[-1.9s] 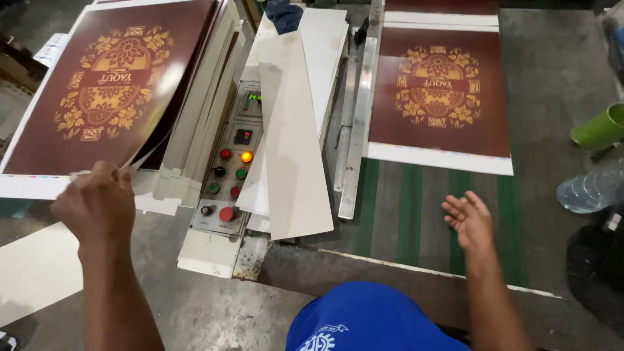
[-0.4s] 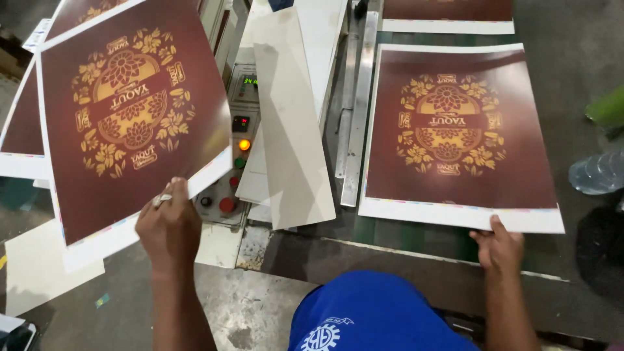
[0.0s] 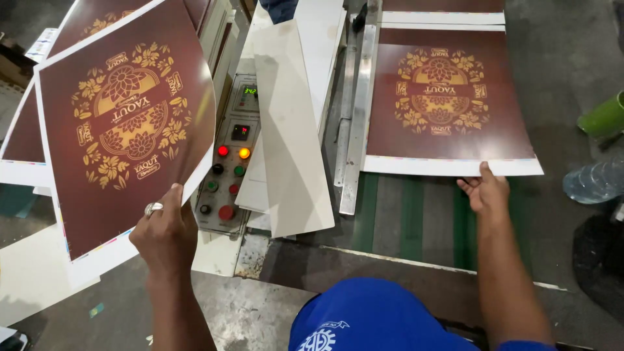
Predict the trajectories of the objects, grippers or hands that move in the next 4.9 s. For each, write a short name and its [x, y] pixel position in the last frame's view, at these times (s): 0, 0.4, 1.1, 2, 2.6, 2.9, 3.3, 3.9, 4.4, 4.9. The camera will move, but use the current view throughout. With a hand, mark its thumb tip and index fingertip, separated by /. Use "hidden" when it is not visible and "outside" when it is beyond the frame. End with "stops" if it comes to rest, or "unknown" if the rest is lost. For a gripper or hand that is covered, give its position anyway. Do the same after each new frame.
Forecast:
maroon and gold printed sheet: [441, 91] [432, 13] [432, 13] [432, 13] hidden hidden hidden hidden hidden hidden
maroon and gold printed sheet: [132, 115] [198, 126] [366, 141] [440, 116] [428, 50] [428, 50] [428, 50] [428, 50] hidden hidden
maroon and gold printed sheet: [97, 24] [97, 24] [97, 24] [99, 73] [139, 126] [207, 159] [350, 132] [447, 136] [441, 78] [441, 34]
maroon and gold printed sheet: hidden hidden hidden hidden [79, 68] [79, 68] [79, 68] [104, 70] [102, 68] [195, 125]
left hand: [179, 198]/[177, 188] [312, 214]/[309, 192] [159, 177]/[108, 174] [129, 178]/[126, 195] [249, 200]/[248, 203] [359, 211]/[346, 216] [212, 177]/[199, 162] [143, 176]/[130, 181] [106, 168]/[106, 188] [315, 196]/[305, 210]
right hand: [483, 165]/[480, 164] [371, 213]/[365, 193] [476, 227]/[476, 227] [490, 193]/[496, 183] [400, 197]/[400, 184] [343, 244]/[337, 220] [439, 220]/[439, 214] [499, 229]/[504, 221] [481, 148]/[478, 146] [353, 221]/[349, 203]

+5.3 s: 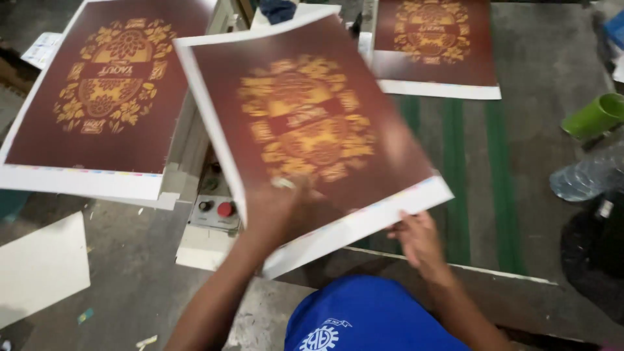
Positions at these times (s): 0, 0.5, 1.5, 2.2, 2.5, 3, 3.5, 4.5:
maroon and gold printed sheet: [307, 119] [437, 138] [412, 23] [412, 23] [412, 23] [412, 23] hidden hidden
maroon and gold printed sheet: [115, 75] [109, 78] [206, 108] [401, 121] [435, 141] [431, 112] [432, 83] [432, 83]
maroon and gold printed sheet: hidden hidden [90, 103] [90, 103] [106, 95] [132, 88] [161, 98] [444, 164]
maroon and gold printed sheet: hidden hidden hidden hidden hidden hidden [65, 141] [120, 98]
left hand: [312, 194]/[305, 180] [164, 186]/[123, 180] [295, 195]/[285, 208] [209, 178]/[180, 166] [175, 202]/[149, 200] [176, 196]/[159, 211] [265, 189]/[265, 191] [188, 205]/[164, 198]
right hand: [402, 211]/[398, 208] [494, 235]/[496, 229] [373, 214]/[369, 201] [460, 228]/[462, 221] [491, 239]/[494, 231] [473, 200]/[471, 196] [379, 218]/[375, 205] [496, 264]/[498, 257]

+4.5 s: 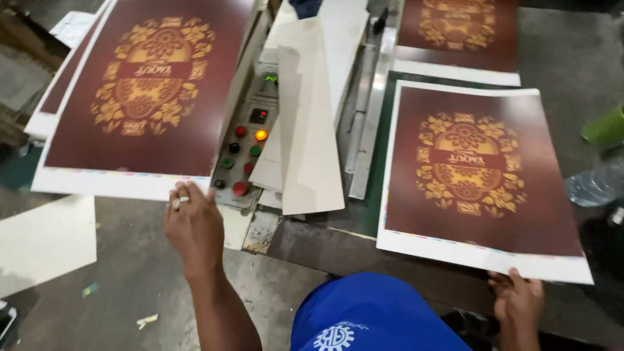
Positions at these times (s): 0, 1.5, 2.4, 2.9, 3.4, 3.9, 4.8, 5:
maroon and gold printed sheet: [470, 164] [470, 11] [470, 11] [470, 11] hidden hidden hidden hidden
maroon and gold printed sheet: [154, 76] [304, 119] [463, 152] [458, 99] [484, 10] stops
maroon and gold printed sheet: hidden [111, 90] [142, 106] [110, 115] [275, 164] [443, 146] [494, 128] [512, 4]
maroon and gold printed sheet: hidden hidden hidden [98, 126] [98, 126] [98, 126] [155, 125] [141, 124]
left hand: [210, 190]/[187, 182] [366, 261]/[361, 232] [207, 198]/[199, 191] [148, 200]/[147, 218] [402, 227]/[390, 205] [266, 203]/[242, 175] [214, 197]/[212, 187] [175, 192]/[175, 202]
right hand: [512, 268]/[515, 260] [412, 209]/[407, 201] [507, 248]/[516, 240] [491, 192]/[494, 187] [368, 238]/[365, 225] [489, 238]/[493, 222] [483, 198]/[481, 194] [477, 190]/[473, 188]

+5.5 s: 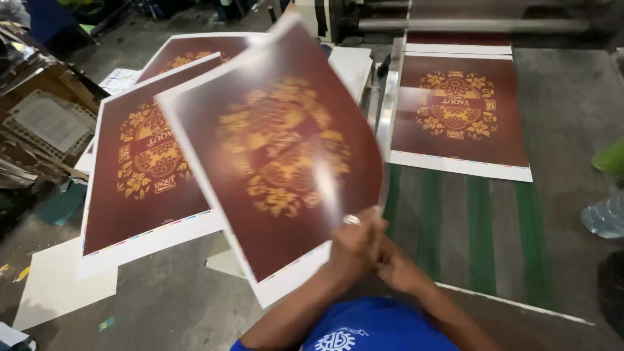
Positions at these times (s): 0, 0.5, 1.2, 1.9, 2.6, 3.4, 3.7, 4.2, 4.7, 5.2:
maroon and gold printed sheet: [283, 146] [426, 168] [454, 171] [444, 107] [444, 107] [444, 107] [444, 107] hidden hidden hidden
maroon and gold printed sheet: [151, 151] [151, 151] [173, 155] [285, 161] [446, 208] [463, 180] [449, 149] [452, 59] stops
maroon and gold printed sheet: [195, 55] [195, 55] [195, 55] [195, 55] [195, 55] [194, 100] [187, 101] [212, 131] [357, 156] [462, 179]
left hand: [383, 228]/[378, 217] [268, 235]/[237, 195] [224, 206]/[222, 203] [385, 255]/[379, 227] [206, 193]/[177, 182] [186, 186]/[179, 195] [191, 188]/[184, 195] [294, 206]/[291, 216] [301, 211]/[291, 191] [194, 193]/[166, 186]
right hand: [369, 261]/[366, 236] [479, 276]/[483, 264] [483, 259]/[485, 253] [394, 238]/[382, 231] [512, 284]/[516, 274] [530, 283]/[535, 277] [507, 221]/[510, 214] [403, 231]/[401, 221] [434, 252]/[434, 243] [510, 291]/[516, 287]

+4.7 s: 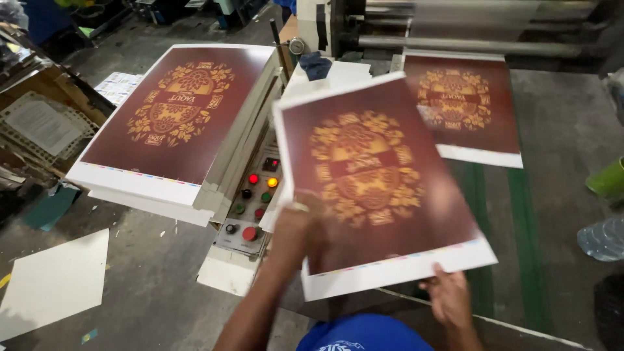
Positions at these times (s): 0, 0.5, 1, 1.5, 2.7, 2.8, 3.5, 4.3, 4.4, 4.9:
maroon and gold printed sheet: [366, 168] [470, 195] [472, 160] [470, 70] [470, 70] [470, 70] [470, 70] hidden hidden hidden
maroon and gold printed sheet: [180, 102] [180, 102] [192, 102] [198, 114] [478, 192] [479, 190] [472, 76] stops
maroon and gold printed sheet: hidden hidden hidden hidden [249, 133] [250, 130] [242, 134] [294, 143] [312, 138] [464, 171]
maroon and gold printed sheet: hidden hidden hidden hidden hidden hidden hidden [203, 194] [203, 194] [250, 135]
left hand: [306, 219]/[296, 198] [199, 195]/[172, 187] [178, 189]/[178, 198] [216, 176]/[208, 185] [276, 257]/[250, 205] [275, 251]/[255, 211] [267, 217]/[252, 218] [393, 245]/[390, 231] [414, 260]/[410, 242] [310, 258]/[301, 204]
right hand: [438, 266]/[438, 256] [513, 309]/[520, 305] [496, 240]/[493, 236] [448, 274]/[447, 263] [533, 310]/[537, 304] [528, 302]/[533, 296] [483, 240]/[493, 234] [368, 272]/[369, 252] [378, 272]/[379, 256] [495, 280]/[494, 278]

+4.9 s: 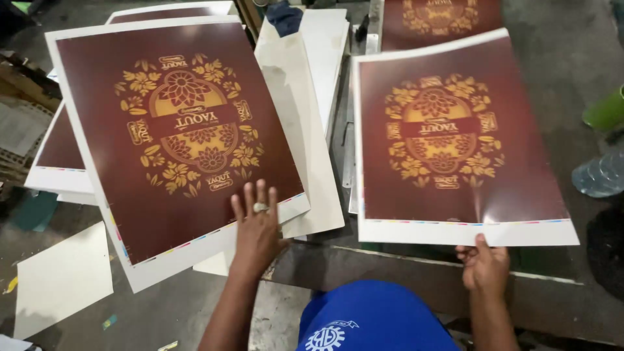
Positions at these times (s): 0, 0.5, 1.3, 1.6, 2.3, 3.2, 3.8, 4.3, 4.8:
maroon and gold printed sheet: [441, 132] [446, 108] [419, 40] [419, 40] [419, 40] hidden hidden hidden hidden
maroon and gold printed sheet: [190, 125] [194, 124] [252, 140] [359, 135] [448, 138] [435, 65] stops
maroon and gold printed sheet: [59, 144] [59, 144] [59, 144] [59, 144] [133, 88] [169, 166] [387, 149] [454, 161] [447, 107]
maroon and gold printed sheet: hidden hidden hidden hidden hidden [72, 104] [72, 104] [137, 95] [125, 94]
left hand: [293, 238]/[276, 185] [247, 226]/[246, 198] [354, 229]/[349, 206] [295, 203]/[280, 187] [166, 182]/[155, 194] [324, 201]/[318, 209] [234, 174]/[224, 165] [161, 190]/[153, 197] [142, 176]/[128, 184]
right hand: [480, 234]/[479, 232] [476, 181]/[474, 179] [371, 220]/[363, 206] [433, 219]/[434, 212] [491, 231]/[495, 224] [364, 223]/[360, 206] [474, 236]/[477, 228] [513, 257]/[518, 249] [488, 181]/[489, 175]

